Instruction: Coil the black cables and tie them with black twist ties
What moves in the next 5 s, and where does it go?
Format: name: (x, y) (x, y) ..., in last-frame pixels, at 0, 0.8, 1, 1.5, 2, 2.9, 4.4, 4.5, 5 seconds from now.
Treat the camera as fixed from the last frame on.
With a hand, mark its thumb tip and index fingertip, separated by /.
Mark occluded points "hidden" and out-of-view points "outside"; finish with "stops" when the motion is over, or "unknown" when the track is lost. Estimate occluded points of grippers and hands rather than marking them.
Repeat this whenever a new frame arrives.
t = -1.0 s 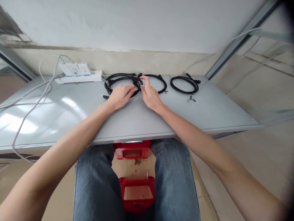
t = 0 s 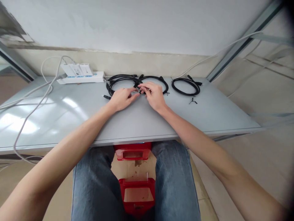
black twist tie: (139, 90) (138, 90) (138, 89) (138, 90) (138, 89) (136, 92) (134, 94) stops
left hand: (138, 94)/(137, 93) (138, 96)/(137, 94) (139, 97)/(138, 92) (137, 95)/(136, 98) (137, 94)/(136, 92) (136, 96)/(136, 96) (136, 96)/(132, 101) stops
right hand: (140, 84)/(136, 89) (140, 89)/(134, 92) (140, 89)/(134, 92) (140, 88)/(137, 89) (141, 89)/(137, 93) (139, 90)/(136, 94) (137, 94)/(134, 94) (135, 95)/(133, 94) (135, 94)/(133, 97)

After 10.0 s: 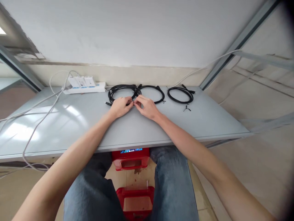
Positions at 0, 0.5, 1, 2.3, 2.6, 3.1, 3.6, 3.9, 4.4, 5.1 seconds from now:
right hand: (136, 104)/(135, 106) (135, 100)/(135, 102) (135, 101)/(134, 103) (137, 103)/(129, 99) (136, 102)/(128, 99) (137, 102)/(126, 96) (137, 100)/(127, 97) (136, 100)/(127, 98) (135, 101)/(128, 101) (129, 105)/(127, 102)

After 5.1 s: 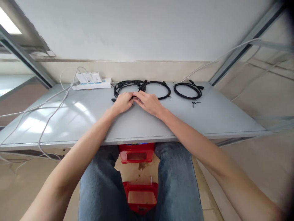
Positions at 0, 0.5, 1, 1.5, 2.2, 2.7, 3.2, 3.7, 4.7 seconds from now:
left hand: (132, 99)/(136, 99) (134, 99)/(137, 102) (140, 98)/(140, 96) (139, 96)/(142, 93) (138, 93)/(139, 93) (139, 94)/(137, 86) (138, 91)/(137, 92) (136, 94)/(136, 97) (139, 96)/(137, 98)
right hand: (134, 100)/(132, 97) (136, 96)/(134, 95) (141, 92)/(138, 91) (145, 98)/(138, 82) (137, 95)/(135, 98) (140, 93)/(139, 97) (138, 93)/(137, 97) (137, 92)/(138, 95) (135, 94)/(137, 93)

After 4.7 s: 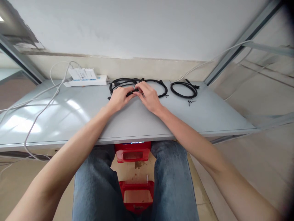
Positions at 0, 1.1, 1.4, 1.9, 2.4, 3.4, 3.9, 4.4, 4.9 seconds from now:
black twist tie: (135, 90) (136, 92) (137, 91) (136, 91) (134, 92) (137, 93) (137, 94) (138, 97) (136, 93)
right hand: (132, 91)/(133, 91) (137, 90)/(135, 95) (135, 89)/(138, 93) (134, 91)/(136, 94) (135, 94)/(134, 95) (139, 96)/(137, 98) (138, 95)/(140, 99) (138, 98)/(139, 101) (138, 95)/(137, 99)

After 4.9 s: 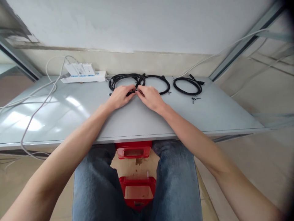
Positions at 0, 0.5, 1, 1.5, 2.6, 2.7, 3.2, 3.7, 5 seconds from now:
right hand: (138, 92)/(138, 96) (139, 90)/(139, 95) (138, 90)/(139, 96) (140, 93)/(141, 89) (139, 91)/(134, 90) (139, 90)/(135, 92) (138, 92)/(136, 94) (138, 94)/(137, 96) (141, 95)/(137, 93)

